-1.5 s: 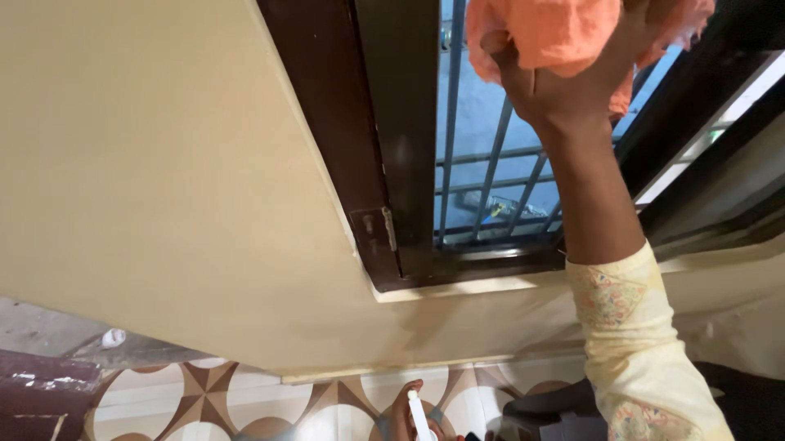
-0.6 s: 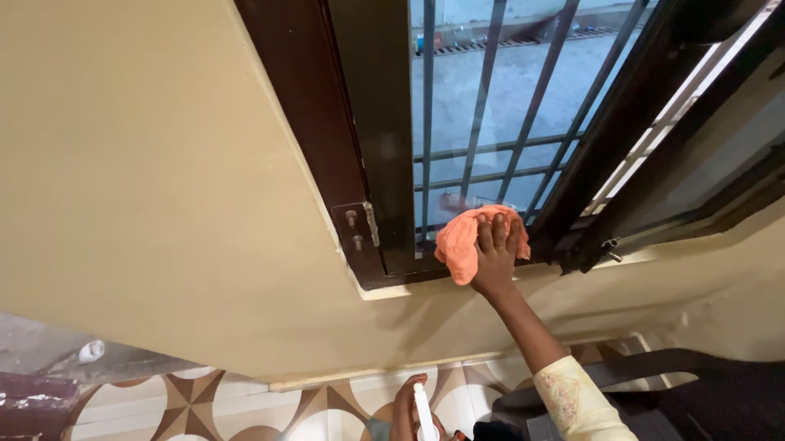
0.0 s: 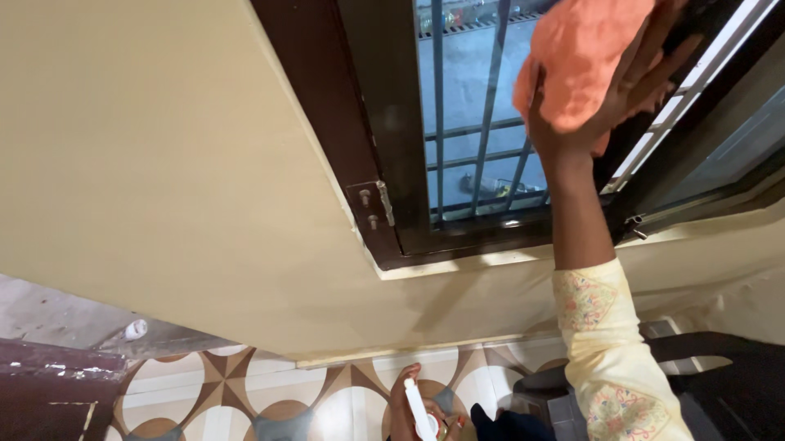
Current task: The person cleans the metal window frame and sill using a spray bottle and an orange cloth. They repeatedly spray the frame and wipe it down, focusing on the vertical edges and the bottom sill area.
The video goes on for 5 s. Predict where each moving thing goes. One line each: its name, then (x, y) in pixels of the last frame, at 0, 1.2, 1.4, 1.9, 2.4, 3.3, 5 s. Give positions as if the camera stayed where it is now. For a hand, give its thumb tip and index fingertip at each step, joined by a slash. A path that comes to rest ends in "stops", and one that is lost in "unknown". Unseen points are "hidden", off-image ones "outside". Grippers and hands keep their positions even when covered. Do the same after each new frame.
orange cloth: (591, 61) (532, 36) (526, 70) (475, 200) outside (527, 137) outside
yellow spray bottle with white and red trigger: (426, 415) (403, 285) (411, 272) (417, 259) (416, 264) (432, 260) (424, 268)
left hand: (460, 408)/(423, 366) (433, 272)/(379, 242) (433, 258)/(384, 232) (437, 249)/(389, 222) (435, 253)/(386, 224) (446, 249)/(397, 220) (443, 261)/(390, 231)
right hand: (484, 88)/(505, 46) (494, 33)/outside (491, 87)/(514, 50) (457, 200)/(454, 182) outside (503, 151)/(497, 126) outside

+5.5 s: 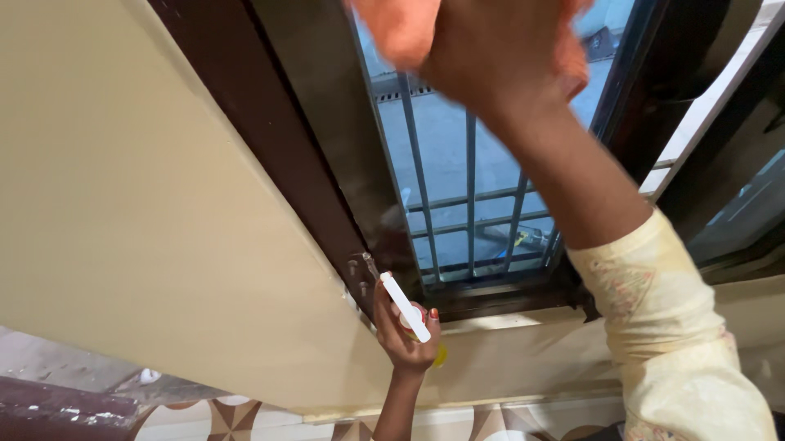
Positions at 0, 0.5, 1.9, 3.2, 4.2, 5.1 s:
orange cloth: (509, 44) (591, 34) (426, 65) (537, 94) (544, 87) (533, 127)
yellow spray bottle with white and red trigger: (413, 318) (411, 322) (416, 325) (409, 334) (407, 335) (412, 331)

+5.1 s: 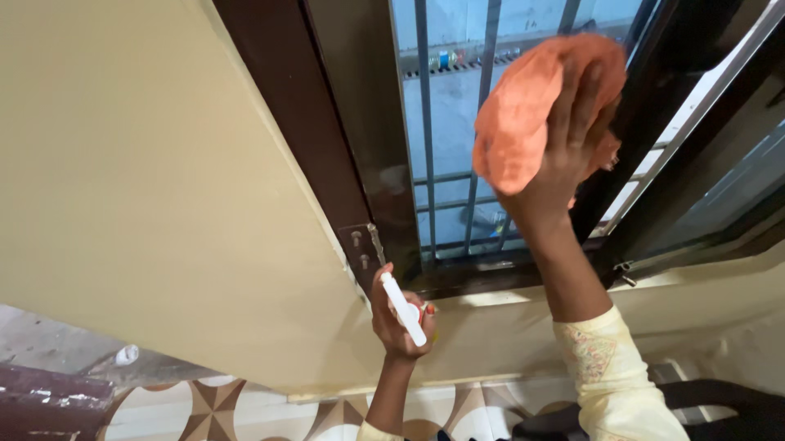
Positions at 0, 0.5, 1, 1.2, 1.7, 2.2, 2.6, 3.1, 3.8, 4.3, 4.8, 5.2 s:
orange cloth: (548, 110) (563, 90) (475, 234) (480, 174) (451, 255) (362, 127) (393, 228) (425, 270) (413, 173) (423, 255) (438, 285) (534, 278)
yellow spray bottle with white and red trigger: (411, 312) (416, 313) (413, 315) (410, 317) (410, 331) (402, 338) (387, 342) (387, 344) (388, 334) stops
left hand: (428, 301)/(389, 272) (434, 305)/(390, 276) (429, 306)/(388, 278) (427, 307)/(386, 282) (432, 323)/(386, 289) (429, 340)/(387, 310) (413, 341)/(370, 302) (411, 343)/(383, 303) (409, 333)/(366, 296) (398, 331)/(385, 308) (401, 332)/(357, 301) (402, 331)/(380, 304)
right hand: (493, 123)/(552, 64) (498, 127)/(542, 79) (454, 239)/(461, 214) (445, 193)/(465, 165) (433, 273)/(436, 244) (330, 165)/(343, 125) (375, 245)/(381, 224) (415, 289)/(417, 269) (388, 186)/(384, 168) (415, 260)/(413, 255) (427, 309)/(417, 301) (522, 283)/(517, 277)

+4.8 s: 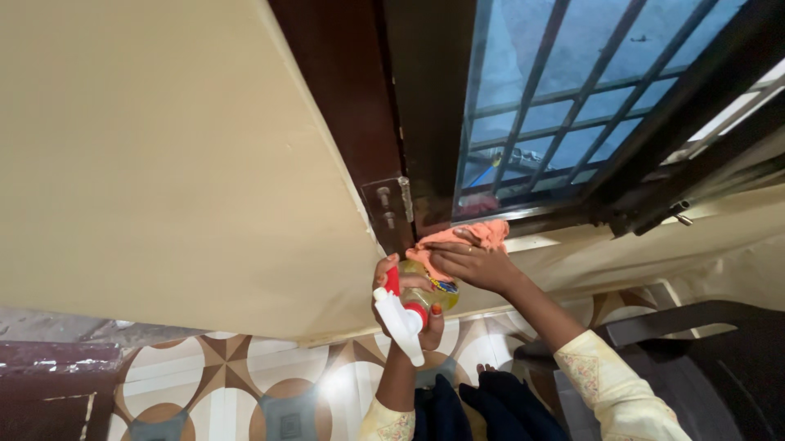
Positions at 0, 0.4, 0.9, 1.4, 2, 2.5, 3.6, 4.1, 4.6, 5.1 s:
orange cloth: (460, 243) (571, 230) (498, 232) (565, 224) (523, 234) (623, 200) (589, 213) (727, 56) (754, 68) (609, 178)
yellow spray bottle with white and red trigger: (417, 306) (416, 306) (437, 299) (429, 297) (438, 306) (439, 301) (438, 300) (439, 307) stops
left hand: (437, 302)/(383, 270) (436, 300)/(409, 271) (459, 301)/(403, 269) (451, 296)/(418, 270) (460, 305)/(417, 271) (465, 294)/(408, 252) (459, 294)/(408, 251) stops
right hand: (450, 268)/(438, 261) (555, 237)/(553, 230) (470, 239)/(470, 230) (531, 227)/(545, 216) (510, 244)/(509, 228) (621, 210)/(661, 190) (554, 215)/(609, 198) (670, 74)/(724, 36) (694, 69)/(784, 27) (578, 189)/(623, 171)

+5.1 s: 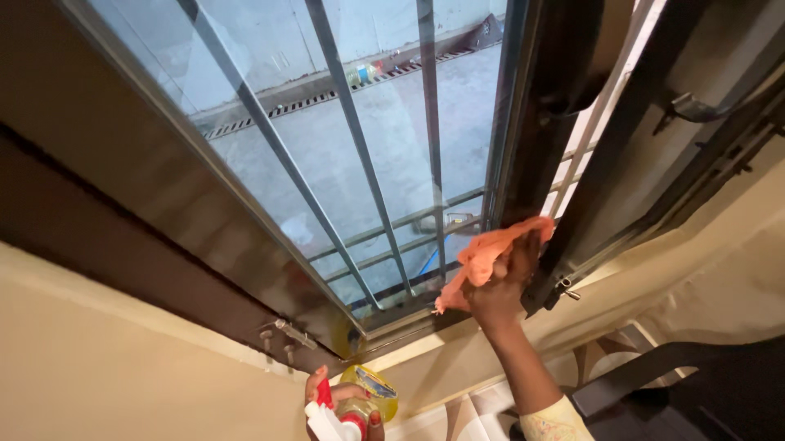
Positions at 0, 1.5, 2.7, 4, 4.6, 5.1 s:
orange cloth: (493, 255) (455, 270) (247, 143) hidden (303, 294) (275, 207)
yellow spray bottle with white and red trigger: (355, 413) (356, 417) (371, 425) outside outside outside
left hand: (370, 397)/(319, 364) (375, 409)/(317, 390) (400, 414)/(353, 405) outside/(363, 440) outside/(358, 435) outside/(329, 431)
right hand: (474, 266)/(499, 249) (411, 290)/(439, 263) (206, 200)/(153, 153) unknown

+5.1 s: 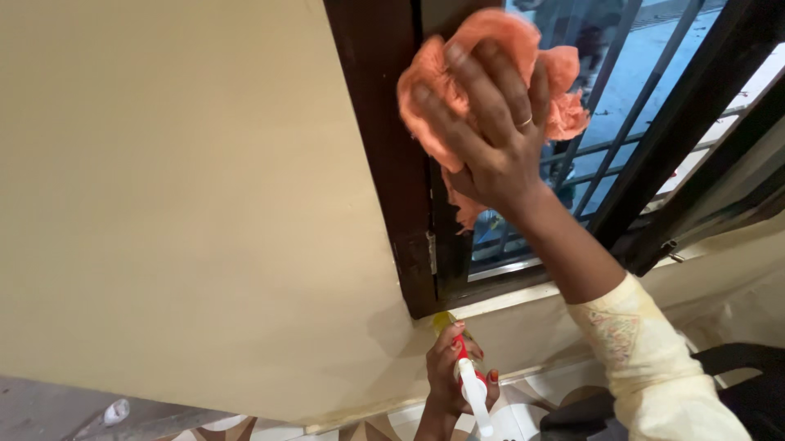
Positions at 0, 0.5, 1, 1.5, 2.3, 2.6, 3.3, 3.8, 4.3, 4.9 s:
orange cloth: (488, 96) (498, 250) (597, 66) (561, 86) (527, 251) (624, 115) (477, 89) (469, 246) (472, 236) (461, 281)
yellow spray bottle with white and red trigger: (466, 370) (478, 362) (486, 358) (478, 365) (485, 362) (486, 362) (481, 349) (489, 354) (487, 358) (472, 365)
left hand: (492, 367)/(457, 343) (501, 360)/(466, 336) (501, 350)/(465, 329) (498, 361)/(461, 345) (503, 354)/(460, 330) (503, 352)/(461, 328) (503, 345)/(457, 326) (507, 346)/(462, 322) (504, 347)/(457, 321) (493, 356)/(444, 327)
right hand: (430, 141)/(419, 108) (480, 265)/(461, 255) (521, 98)/(521, 44) (497, 120)/(506, 60) (503, 283)/(494, 255) (563, 140)/(586, 82) (422, 130)/(422, 75) (442, 282)/(434, 252) (452, 256)/(439, 240) (447, 306)/(442, 290)

